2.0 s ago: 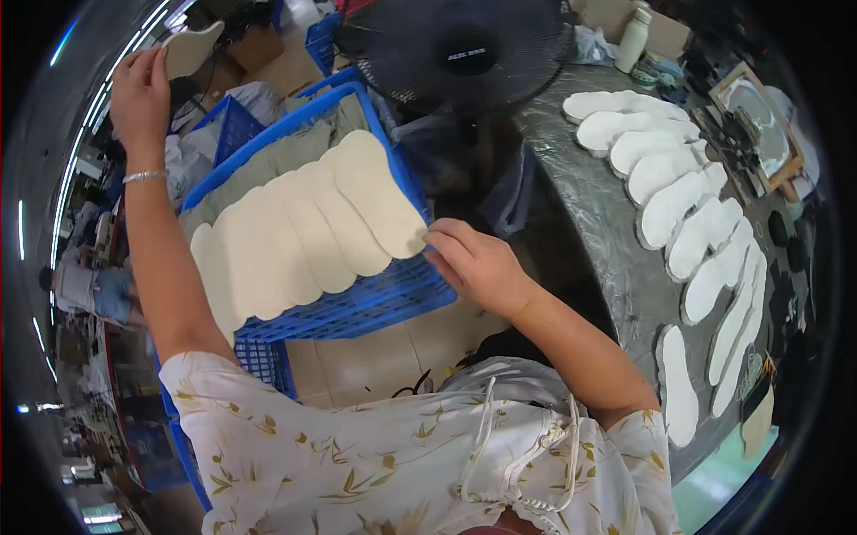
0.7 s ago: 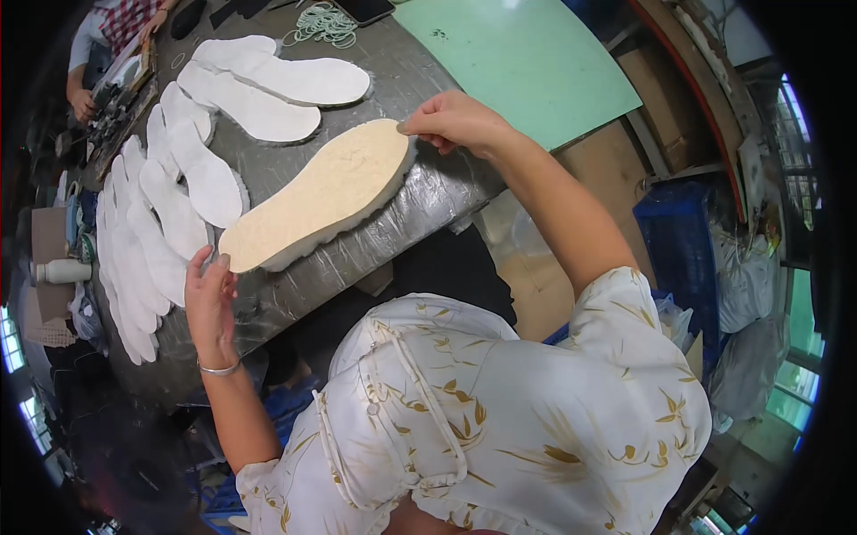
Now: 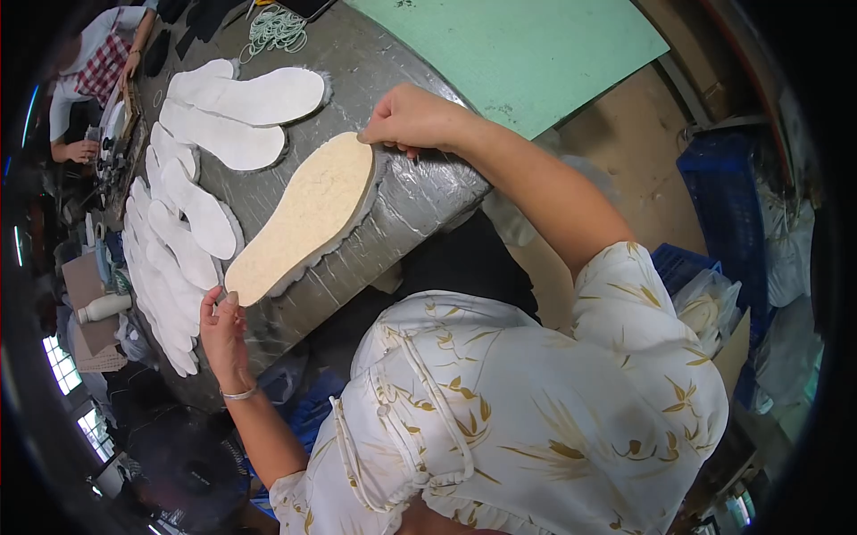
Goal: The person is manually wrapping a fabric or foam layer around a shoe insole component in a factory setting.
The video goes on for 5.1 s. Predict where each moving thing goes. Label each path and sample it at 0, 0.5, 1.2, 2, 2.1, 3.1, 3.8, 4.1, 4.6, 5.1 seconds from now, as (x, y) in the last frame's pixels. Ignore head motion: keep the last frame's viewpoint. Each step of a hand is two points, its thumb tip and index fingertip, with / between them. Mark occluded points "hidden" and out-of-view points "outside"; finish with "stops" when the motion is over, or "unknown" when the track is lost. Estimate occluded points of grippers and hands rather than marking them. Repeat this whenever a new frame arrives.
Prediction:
white fleece insole: (329, 246) (329, 246) (329, 246) (329, 246) (329, 246) (300, 250) stops
left hand: (230, 294)/(219, 287) (234, 294)/(224, 287) (235, 290)/(227, 284) (248, 286)/(238, 278) (248, 285)/(239, 276) (278, 274)/(281, 264) (276, 269)/(283, 268) (278, 270)/(283, 268) (279, 270)/(285, 268) (263, 276)/(270, 264)
right hand: (365, 141)/(387, 145) (365, 142)/(383, 145) (368, 142)/(384, 142) (378, 130)/(398, 128) (375, 125)/(392, 123) (291, 257)/(254, 224) (292, 251)/(257, 219) (295, 250)/(259, 222) (300, 248)/(267, 222) (299, 251)/(267, 225)

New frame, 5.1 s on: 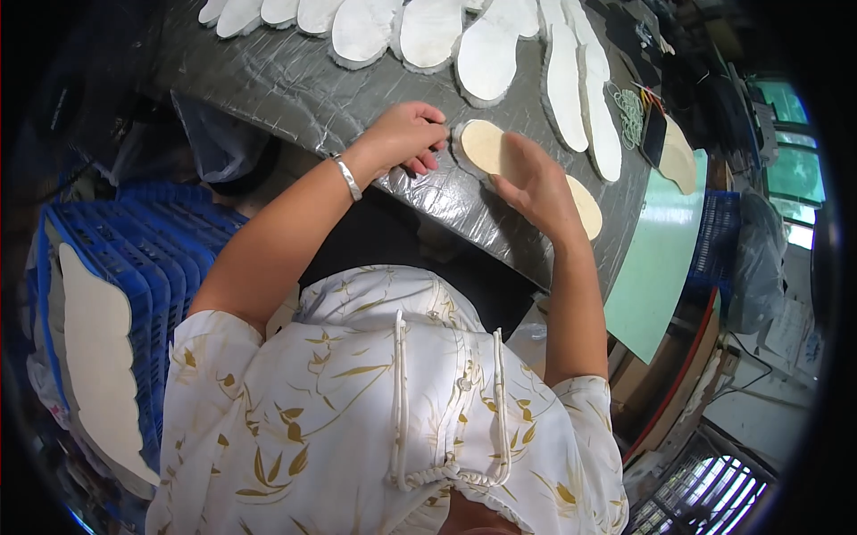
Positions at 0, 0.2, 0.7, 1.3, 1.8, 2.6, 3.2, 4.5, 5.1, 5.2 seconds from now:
beige foam insole: (530, 177) (529, 175) (531, 178) (532, 177) (546, 178) (539, 190) (532, 196) (520, 185) (528, 229) (529, 225)
white fleece insole: (513, 189) (511, 187) (513, 190) (516, 190) (524, 194) (521, 210) (523, 189) (512, 217) (539, 219) (541, 215)
left hand: (449, 132)/(444, 130) (456, 129)/(452, 136) (456, 132)/(453, 139) (455, 129)/(454, 135) (489, 163)/(493, 156) (483, 155)/(490, 155) (481, 155)/(487, 145) (505, 199)/(527, 144) (499, 224)/(548, 173) (504, 218)/(553, 177)
right hand: (498, 179)/(512, 138) (500, 183)/(517, 138) (498, 186)/(498, 153) (497, 184)/(503, 148) (519, 185)/(535, 147) (512, 185)/(520, 157) (502, 203)/(538, 159) (580, 231)/(593, 222) (587, 259)/(612, 233) (592, 250)/(618, 225)

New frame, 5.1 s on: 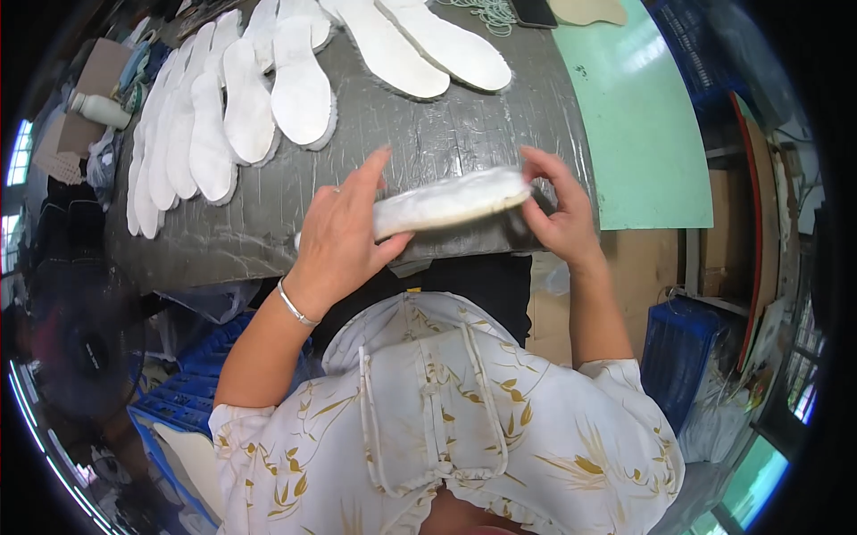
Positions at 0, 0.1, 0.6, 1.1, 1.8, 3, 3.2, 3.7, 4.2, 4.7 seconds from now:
beige foam insole: (422, 222) (419, 218) (438, 189) (423, 182) (381, 192) (396, 197) (403, 195) (394, 192) (387, 188) (375, 185)
white fleece insole: (422, 206) (418, 202) (416, 202) (411, 206) (378, 204) (409, 211) (411, 208) (407, 206) (385, 199) (373, 197)
left hand: (399, 234)/(391, 162) (396, 229)/(398, 161) (429, 222)/(406, 142) (395, 197)/(386, 149) (356, 187)/(334, 144) (396, 204)/(404, 194) (400, 200)/(405, 191) (400, 199)/(405, 189) (345, 199)/(349, 169) (345, 193)/(346, 177)
right hand: (523, 192)/(521, 148) (520, 180)/(521, 134) (442, 193)/(435, 154) (428, 204)/(418, 142) (393, 162)/(371, 136) (465, 230)/(469, 200) (448, 219)/(453, 198) (443, 212)/(444, 182) (437, 203)/(435, 194) (391, 195)/(390, 185)

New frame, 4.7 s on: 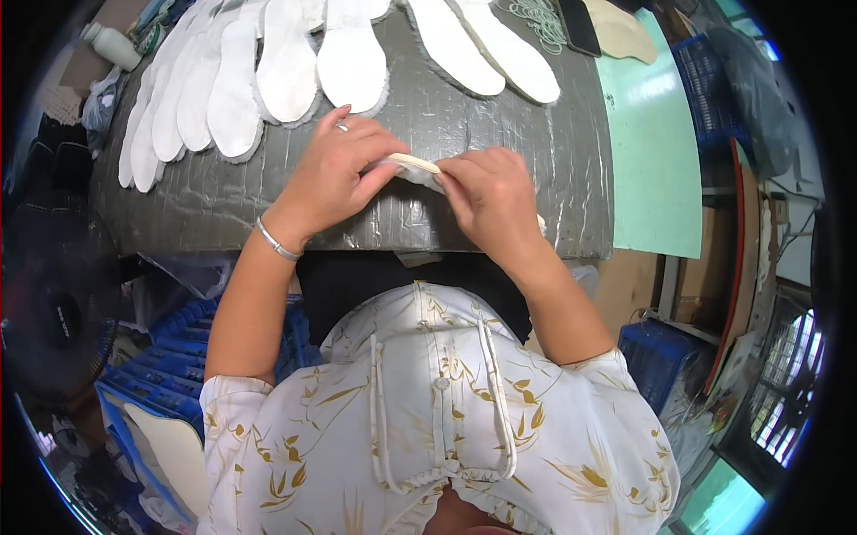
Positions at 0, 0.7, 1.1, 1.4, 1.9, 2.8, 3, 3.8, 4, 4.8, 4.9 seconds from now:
beige foam insole: (428, 167) (415, 115) (396, 88) (381, 74) (390, 68) (407, 41) (407, 44) (398, 92) (401, 106) (373, 72) (374, 76)
white fleece insole: (424, 179) (407, 156) (401, 157) (401, 148) (411, 138) (425, 133) (402, 146) (413, 176) (430, 185) (403, 179) (406, 184)
left hand: (396, 170)/(399, 154) (363, 163)/(333, 94) (356, 144)/(358, 113) (373, 135)/(375, 104) (391, 121)/(390, 86) (401, 114)/(404, 75) (382, 47)/(401, 38) (366, 52)/(388, 73) (365, 55)/(387, 74) (355, 90)/(409, 75) (349, 95)/(405, 77)
right hand: (442, 180)/(444, 170) (453, 144)/(449, 132) (438, 126)/(432, 92) (430, 103)/(430, 74) (448, 107)/(425, 71) (459, 56)/(456, 30) (435, 68)/(442, 51) (468, 90)/(429, 14) (478, 116)/(433, 80) (421, 110)/(427, 94) (420, 111)/(428, 96)

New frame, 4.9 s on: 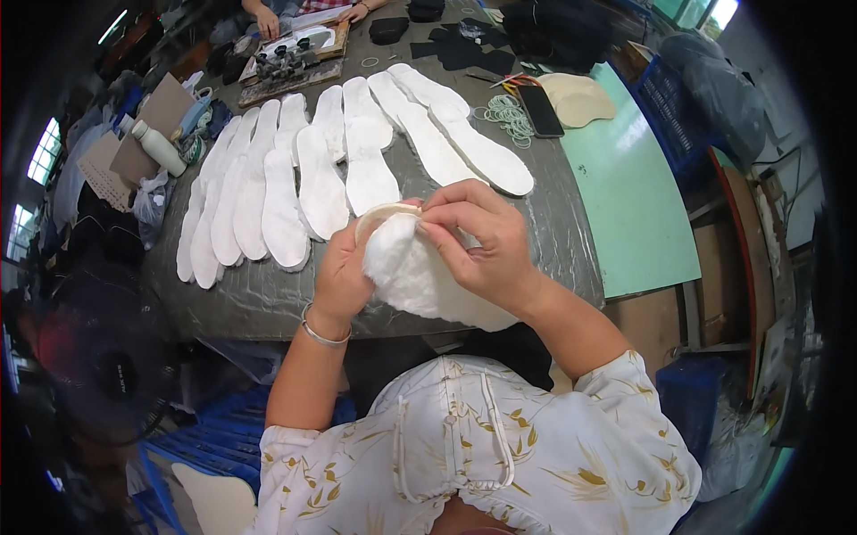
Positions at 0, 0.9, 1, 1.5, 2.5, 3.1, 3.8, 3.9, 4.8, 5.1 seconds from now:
beige foam insole: (396, 211) (417, 219) (421, 224) (431, 241) (456, 219) (478, 233) (478, 243) (477, 237) (508, 247) (510, 255)
white fleece insole: (424, 277) (436, 287) (435, 291) (426, 277) (461, 249) (480, 252) (476, 266) (476, 260) (501, 231) (506, 246)
left hand: (384, 225)/(415, 207) (421, 271)/(420, 227) (402, 257)/(416, 229) (363, 258)/(398, 232) (463, 280)/(456, 208) (441, 260)/(455, 235) (418, 269)/(430, 250) (416, 265)/(426, 246) (443, 255)/(442, 248) (473, 287)/(465, 235)
right hand: (426, 231)/(429, 222) (432, 240)/(445, 242) (434, 243)/(442, 241) (461, 269)/(466, 248) (509, 228)/(500, 212) (523, 243)/(524, 178) (498, 247)/(493, 234) (500, 240)/(488, 228) (558, 197)/(549, 203) (520, 249)/(528, 218)

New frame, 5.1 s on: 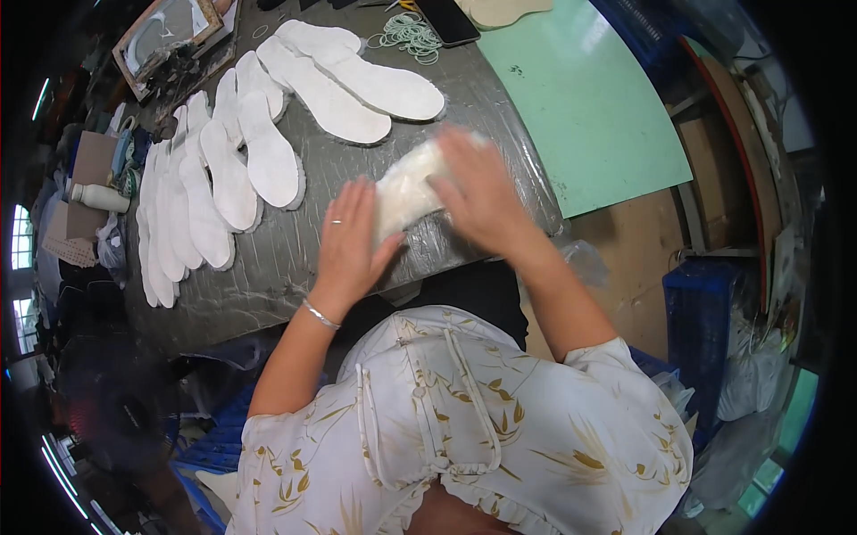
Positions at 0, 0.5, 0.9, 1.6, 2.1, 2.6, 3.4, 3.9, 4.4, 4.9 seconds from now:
beige foam insole: (412, 201) (413, 203) (394, 188) (422, 173) (407, 182) (430, 170) (557, 102) (581, 107) stops
white fleece insole: (408, 190) (408, 192) (389, 168) (430, 196) (415, 210) (443, 201) (566, 125) (583, 123) stops
white fleece insole: (332, 102) (332, 102) (332, 102) (332, 102) (332, 102) (332, 102) (332, 102) (332, 102) (336, 102) (316, 120)
left hand: (398, 238)/(371, 185) (383, 257)/(368, 212) (330, 201)/(330, 201) (429, 256)/(411, 190) (402, 274)/(371, 206) (412, 268)/(382, 204) (425, 251)/(410, 205) (398, 198)/(391, 172) (378, 152)/(375, 145) (333, 177)/(330, 165)
right hand: (434, 187)/(439, 147) (459, 206)/(453, 144) (474, 163)/(465, 146) (386, 210)/(386, 163) (449, 166)/(447, 131) (470, 143)/(479, 127) (547, 81)/(534, 73) (463, 98)/(467, 105) (439, 113)/(439, 122) (485, 97)/(477, 99)

